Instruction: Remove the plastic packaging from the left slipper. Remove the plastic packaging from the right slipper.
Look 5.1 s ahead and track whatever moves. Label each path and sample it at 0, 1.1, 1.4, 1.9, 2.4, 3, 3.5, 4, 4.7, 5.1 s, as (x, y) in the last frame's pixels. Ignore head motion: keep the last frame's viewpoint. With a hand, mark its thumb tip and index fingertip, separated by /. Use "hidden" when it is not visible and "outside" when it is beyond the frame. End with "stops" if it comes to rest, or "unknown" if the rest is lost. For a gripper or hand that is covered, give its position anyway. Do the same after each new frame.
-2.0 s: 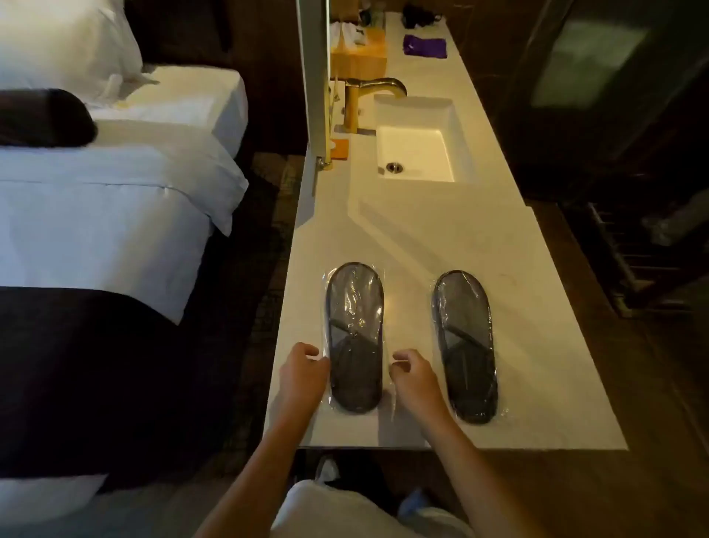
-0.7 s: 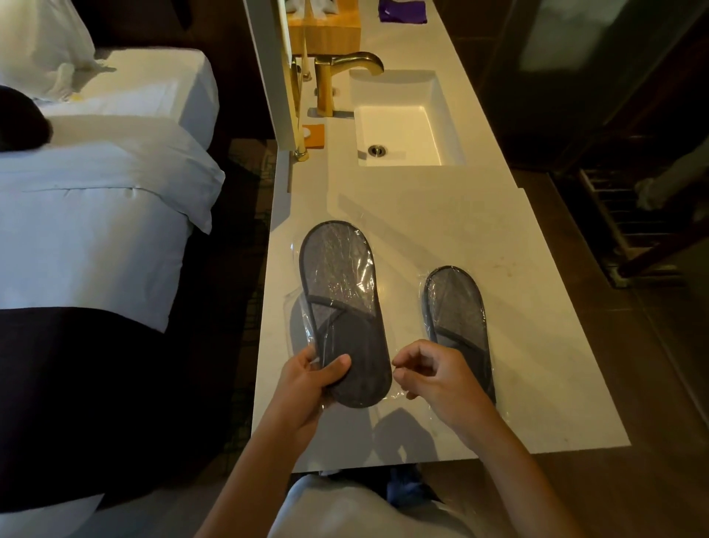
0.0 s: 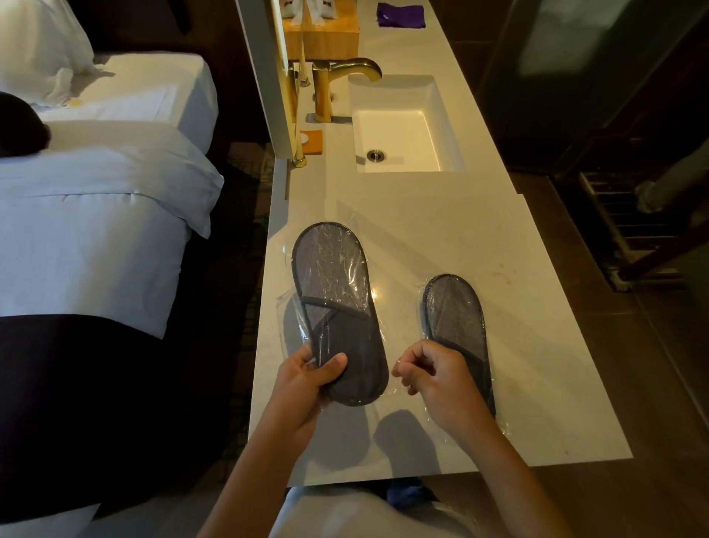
gray slipper: (339, 314) (325, 318) (331, 310) (334, 320) (340, 322) (369, 328) (381, 335) (380, 325) (424, 414) (392, 356)
clear plastic wrapper: (339, 314) (328, 320) (331, 312) (334, 321) (339, 323) (364, 324) (369, 316) (366, 299) (343, 270) (352, 257)
left hand: (345, 360)/(338, 346) (333, 342)/(328, 340) (348, 339)/(341, 333) (348, 339)/(340, 338) (356, 344)/(346, 333) (344, 315)/(351, 315) (340, 256)/(342, 261) (346, 269)/(352, 277) (320, 235)/(327, 242) (307, 241)/(310, 241)
right hand: (398, 365)/(397, 372) (407, 363)/(408, 370) (391, 369)/(389, 341) (375, 390)/(371, 391) (392, 377)/(382, 392) (406, 378)/(405, 384) (399, 401)/(404, 395) (389, 388)/(392, 381) (445, 499)/(452, 475) (410, 443)/(411, 420)

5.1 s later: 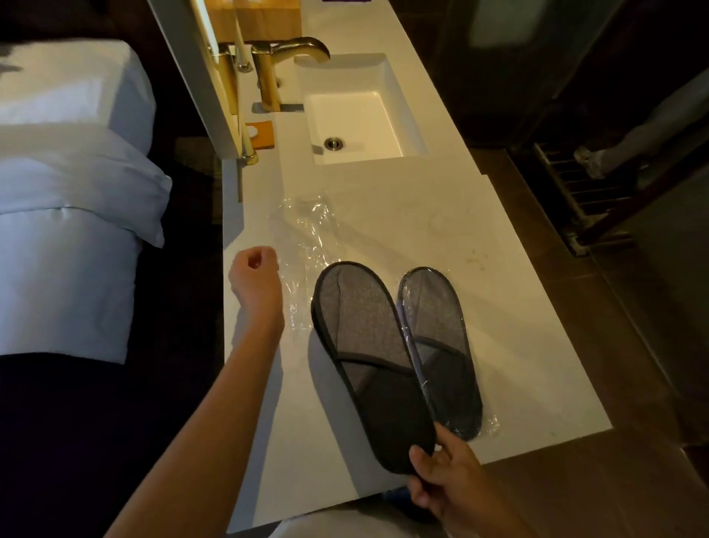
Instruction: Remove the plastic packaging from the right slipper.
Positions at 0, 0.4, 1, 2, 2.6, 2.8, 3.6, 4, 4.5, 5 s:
gray slipper: (372, 366) (301, 387) (274, 413) (305, 398) stops
gray slipper: (441, 351) (441, 351) (441, 351) (441, 351) (441, 351) (447, 357) (451, 343) stops
clear plastic wrapper: (441, 351) (441, 351) (441, 351) (441, 351) (441, 351) (448, 359) (459, 347) (458, 344) stops
left hand: (267, 251)/(270, 250) (287, 382)/(284, 380) (262, 410)/(245, 395) (404, 402)/(393, 385) (425, 414)/(426, 389) (422, 414)/(424, 395) (456, 370)/(450, 376) (457, 366)/(450, 377) stops
right hand: (400, 461)/(399, 430) (334, 419)/(332, 425) (302, 424)/(303, 411) (504, 382)/(496, 373) (491, 416)/(491, 409) (498, 414)/(498, 407) (527, 410)/(528, 396) (517, 408)/(514, 405) (497, 412)/(502, 412) (483, 415)/(484, 405)

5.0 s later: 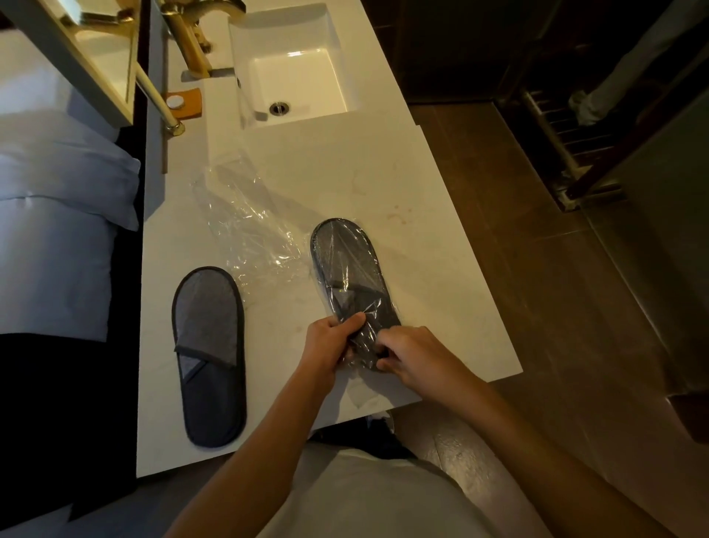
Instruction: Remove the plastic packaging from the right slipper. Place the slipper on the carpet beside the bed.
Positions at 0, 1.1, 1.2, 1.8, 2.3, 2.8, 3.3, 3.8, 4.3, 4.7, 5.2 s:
gray slipper: (356, 294) (358, 297) (358, 297) (352, 290) (360, 295) (378, 289) (389, 277) (375, 262) (404, 312) (377, 278) (348, 322)
clear plastic wrapper: (356, 296) (358, 301) (358, 301) (354, 299) (360, 296) (373, 278) (364, 226) (341, 191) (337, 169) (336, 163) (336, 163)
left hand: (366, 318)/(361, 330) (362, 315)/(357, 331) (363, 315)/(359, 332) (355, 310)/(358, 318) (361, 314)/(367, 325) (366, 267)/(368, 272) (345, 195)/(351, 193) (321, 205)/(321, 207) (312, 180)/(318, 195) (331, 255)/(352, 265) (339, 321)/(335, 310)
right hand: (375, 363)/(377, 353) (375, 373)/(374, 365) (377, 379)/(371, 378) (417, 385)/(401, 378) (397, 355)/(391, 359) (394, 341)/(395, 341) (407, 331)/(409, 334) (394, 311)/(401, 306) (442, 393)/(443, 361) (395, 351)/(396, 330) (362, 303)/(357, 308)

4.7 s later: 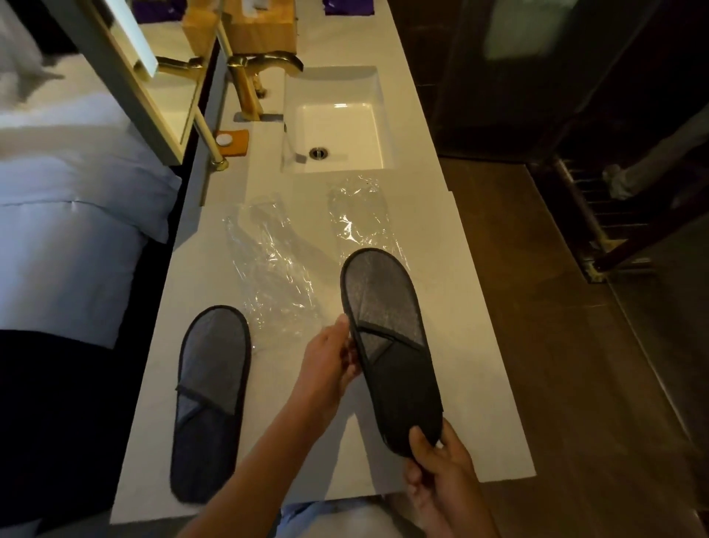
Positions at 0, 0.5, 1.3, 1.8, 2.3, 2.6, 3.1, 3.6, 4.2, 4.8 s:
gray slipper: (391, 349) (353, 397) outside outside outside outside outside outside outside outside
left hand: (348, 320)/(367, 331) (345, 395)/(343, 380) outside outside outside outside outside outside outside outside
right hand: (401, 442)/(404, 414) (373, 380)/(367, 383) outside outside outside outside outside outside outside outside

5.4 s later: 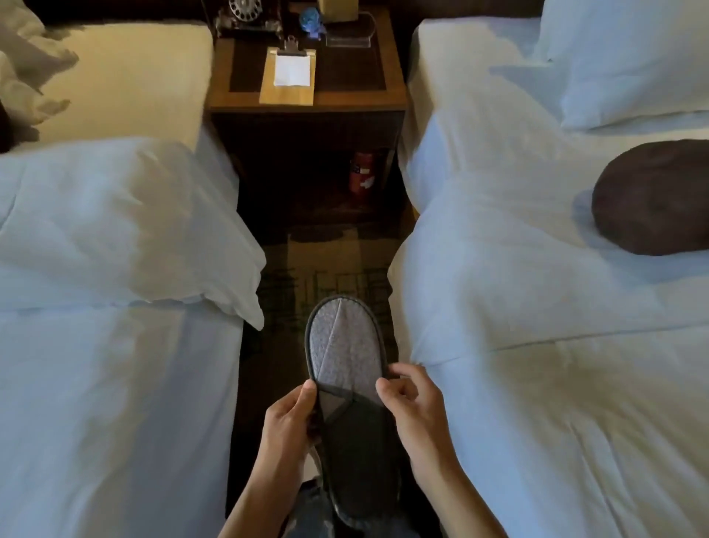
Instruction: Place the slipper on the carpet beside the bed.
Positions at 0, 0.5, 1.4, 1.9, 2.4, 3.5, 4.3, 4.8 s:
gray slipper: (352, 408) (362, 374) (358, 360) (361, 364) (361, 347) (356, 346) (356, 346) (358, 353)
gray slipper: hidden hidden hidden (354, 366) (357, 373) (359, 376) stops
left hand: (311, 382)/(336, 399) (344, 363)/(353, 362) (350, 350)/(363, 351) (354, 354)/(353, 349) (348, 375)/(344, 371) (360, 384)/(360, 389) (356, 385)/(358, 393) (334, 388)/(337, 385)
right hand: (376, 379)/(384, 371) (374, 360)/(378, 355) (361, 352)/(366, 347) (360, 358)/(362, 350) (365, 334)/(363, 325) (353, 337)/(354, 332) (357, 332)/(358, 330) (398, 388)/(392, 386)

